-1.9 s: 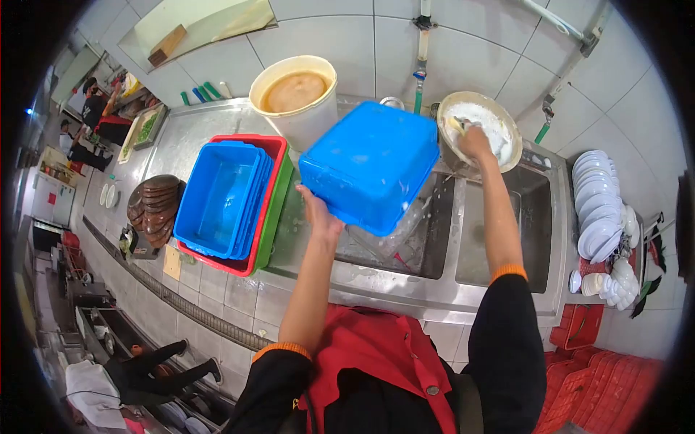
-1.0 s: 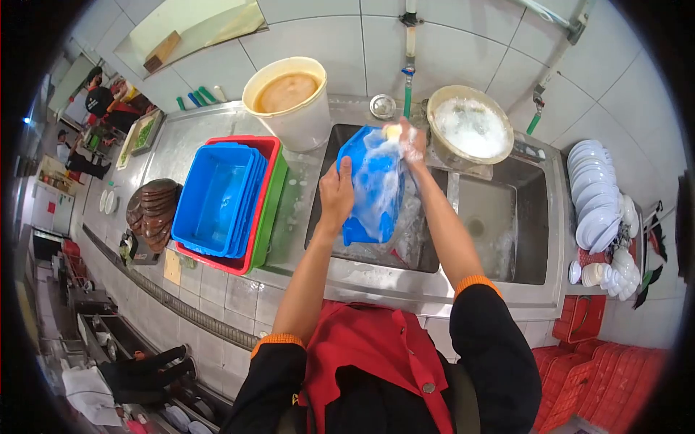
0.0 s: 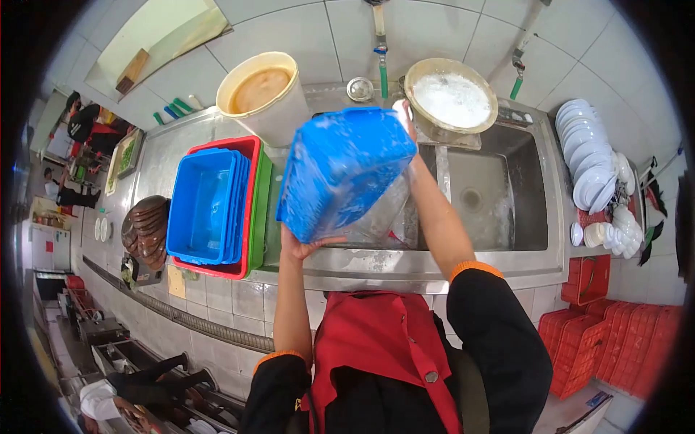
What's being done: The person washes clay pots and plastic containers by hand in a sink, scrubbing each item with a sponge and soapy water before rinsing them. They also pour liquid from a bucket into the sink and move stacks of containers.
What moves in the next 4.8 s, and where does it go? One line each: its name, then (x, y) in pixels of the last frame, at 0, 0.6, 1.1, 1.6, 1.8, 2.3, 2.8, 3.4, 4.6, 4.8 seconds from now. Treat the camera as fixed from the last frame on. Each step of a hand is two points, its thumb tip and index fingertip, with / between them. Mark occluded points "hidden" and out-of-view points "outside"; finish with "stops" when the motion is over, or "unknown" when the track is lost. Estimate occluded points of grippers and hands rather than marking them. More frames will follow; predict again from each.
blue plastic tub: (345, 174) (349, 176) (350, 171) (368, 200) (368, 212) stops
blue plastic tub: (203, 206) (203, 206) (203, 206) (203, 206) (203, 206) (190, 208) (289, 167) (347, 176) (363, 124) (352, 127)
yellow and green sponge: (402, 111) (366, 141) (368, 183) (403, 206) (417, 178) (441, 102) (354, 106) (336, 147) (429, 137) (446, 115)
left hand: (290, 202)/(326, 197) (316, 226)/(306, 202) (283, 189)/(280, 182) (192, 263)/(187, 270) (191, 259)/(192, 260) (171, 243)/(167, 243) (250, 214)/(236, 205) (319, 200)/(315, 188) (316, 179)/(352, 170) (287, 177)/(323, 154)
right hand: (409, 103)/(386, 109) (361, 158)/(362, 151) (359, 197)/(360, 176) (399, 196)/(400, 212) (408, 180)/(422, 180) (431, 109)/(441, 105) (363, 122)/(359, 115) (341, 152)/(339, 142) (412, 127)/(405, 129) (434, 108)/(435, 106)

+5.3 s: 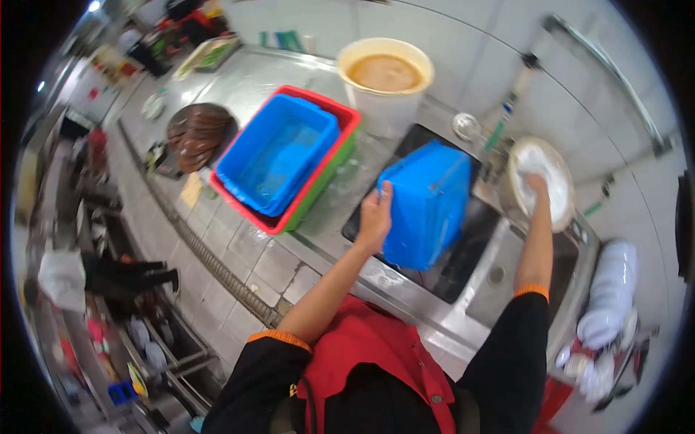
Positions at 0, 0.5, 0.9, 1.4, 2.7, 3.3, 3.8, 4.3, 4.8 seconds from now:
blue plastic tub: (424, 204) (451, 220) (411, 200) (432, 213) (442, 261) stops
blue plastic tub: (277, 153) (277, 153) (277, 153) (277, 153) (323, 154) (423, 198) (399, 174) (463, 144) (434, 181)
yellow and green sponge: (529, 177) (478, 171) (440, 216) (476, 241) (529, 161) (417, 167) (414, 229) (500, 214) (527, 175)
left hand: (386, 182)/(399, 188) (438, 183)/(434, 187) (354, 175)/(372, 177) (358, 206)/(358, 202) (265, 175)/(252, 157) (395, 206)/(388, 174) (370, 137)/(368, 130) (394, 170)/(430, 171) (374, 163)/(392, 163)
right hand: (526, 164)/(532, 163) (485, 159)/(483, 157) (449, 217)/(453, 209) (475, 229)/(459, 234) (545, 165)/(536, 154) (419, 177)/(427, 171) (408, 239)/(412, 221) (491, 193)/(479, 194) (523, 171)/(527, 175)

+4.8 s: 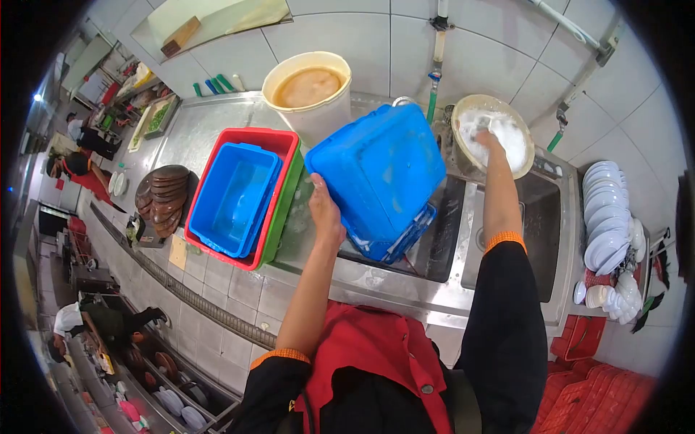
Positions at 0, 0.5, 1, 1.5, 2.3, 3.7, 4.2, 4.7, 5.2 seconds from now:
blue plastic tub: (378, 171) (388, 190) (372, 200) (375, 190) (367, 254) stops
blue plastic tub: (233, 199) (233, 199) (233, 199) (233, 199) (232, 196) (387, 176) (327, 165) (268, 202) (372, 193)
yellow and green sponge: (479, 132) (409, 139) (445, 186) (443, 176) (472, 130) (356, 168) (300, 166) (240, 213) (350, 183)
olive mesh scouring cloth: hidden hidden hidden hidden hidden (297, 265) (297, 265) (308, 230) (321, 192)
left hand: (313, 175)/(333, 169) (362, 164)/(363, 177) (309, 214)/(331, 206) (264, 222)/(266, 218) (204, 237)/(202, 236) (344, 190)/(338, 179) (270, 186)/(266, 182) (223, 235)/(218, 229) (323, 205)/(318, 195)
right hand: (474, 131)/(479, 133) (412, 132)/(410, 131) (445, 173)/(434, 176) (435, 167)/(431, 174) (466, 132)/(486, 132) (365, 179)/(365, 167) (342, 198)/(342, 202) (347, 220)/(350, 215) (340, 232)/(324, 209)

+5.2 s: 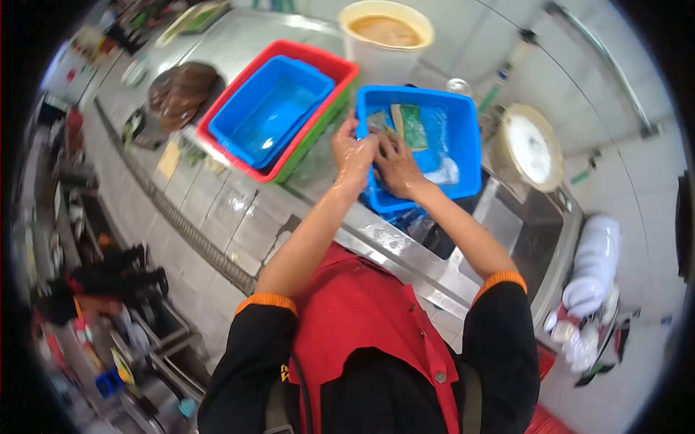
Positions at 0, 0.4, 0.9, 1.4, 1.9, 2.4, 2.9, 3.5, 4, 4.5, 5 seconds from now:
blue plastic tub: (419, 146) (431, 144) (419, 151) (423, 158) (499, 106) (447, 100) (442, 95) (431, 107) (422, 172) (407, 176) (408, 173)
yellow and green sponge: (410, 127) (443, 121) (395, 132) (418, 197) (517, 142) (512, 144) (532, 141) (501, 103) (523, 140) (524, 136) (524, 132)
olive mesh scouring cloth: (379, 124) (396, 129) hidden hidden hidden hidden hidden hidden hidden hidden hidden
left hand: (375, 137)/(373, 126) (386, 139)/(382, 129) (379, 145)/(372, 141) (384, 129)/(384, 119) (440, 116)/(464, 122) (381, 98)/(391, 99) (393, 106)/(412, 102) (377, 125)/(405, 114) (368, 154)/(380, 165) (351, 171)/(347, 178) (382, 189)/(375, 170)
right hand: (373, 173)/(367, 144) (436, 121)/(458, 105) (395, 146)/(400, 121) (415, 213)/(412, 191) (517, 133)/(509, 122) (502, 145)/(503, 144) (535, 128)/(535, 126) (500, 86)/(504, 93) (518, 134)/(529, 132) (507, 158)/(513, 155) (516, 134)/(529, 124)

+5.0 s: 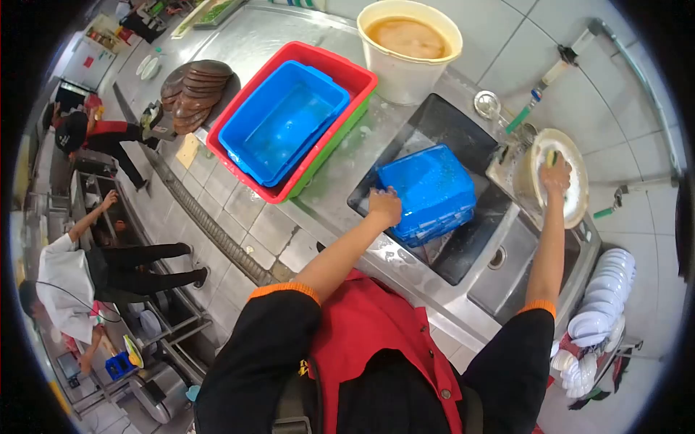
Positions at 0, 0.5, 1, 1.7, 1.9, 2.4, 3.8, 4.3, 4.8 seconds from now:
blue plastic tub: (283, 122) (283, 122) (283, 122) (283, 122) (284, 119) (284, 118) (337, 80) (458, 163) (440, 189)
yellow and green sponge: (553, 159) (558, 171) (558, 171) (555, 164) (546, 170) (549, 160) (597, 150) (447, 125) (415, 198)
left hand: (398, 208)/(392, 187) (406, 207)/(385, 186) (395, 172)/(401, 193) (319, 139)/(313, 127) (247, 149)/(227, 144) (248, 148)/(216, 144) (235, 104)/(221, 107) (412, 146)/(408, 153) (407, 154)/(402, 162)
right hand: (544, 160)/(559, 149) (476, 193)/(475, 196) (478, 193)/(483, 186) (545, 162)/(561, 155) (533, 177)/(547, 168) (544, 154)/(547, 154) (590, 155)/(596, 159) (447, 130)/(452, 120) (407, 198)/(405, 189)

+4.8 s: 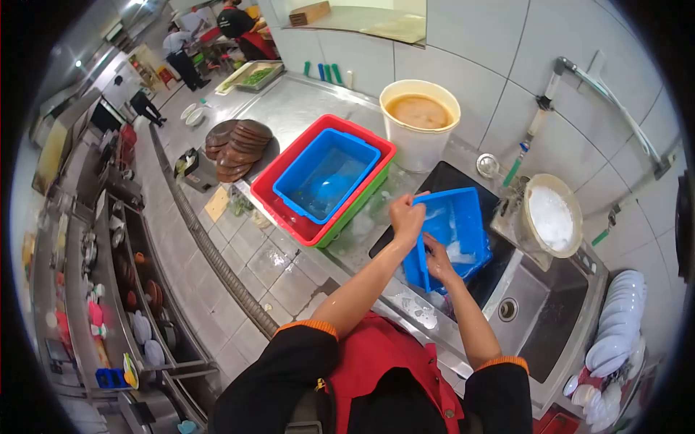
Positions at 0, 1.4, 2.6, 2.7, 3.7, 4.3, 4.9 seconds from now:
blue plastic tub: (447, 237) (484, 181) (463, 222) (460, 213) (451, 234) stops
blue plastic tub: (327, 175) (327, 175) (327, 175) (327, 175) (327, 175) (324, 171) (398, 167)
yellow and green sponge: (427, 245) (531, 207) (503, 179) (512, 179) (470, 237) (541, 215) (515, 176)
left hand: (418, 205)/(414, 211) (428, 187)/(449, 184) (434, 182)/(438, 196) (416, 177)/(428, 188) (369, 224)/(374, 222) (292, 191)/(288, 193) (340, 188)/(334, 176)
right hand: (420, 245)/(418, 237) (540, 199)/(541, 207) (511, 171)/(510, 181) (510, 175)/(506, 184) (466, 237)/(474, 238) (533, 216)/(539, 219) (516, 183)/(519, 172)

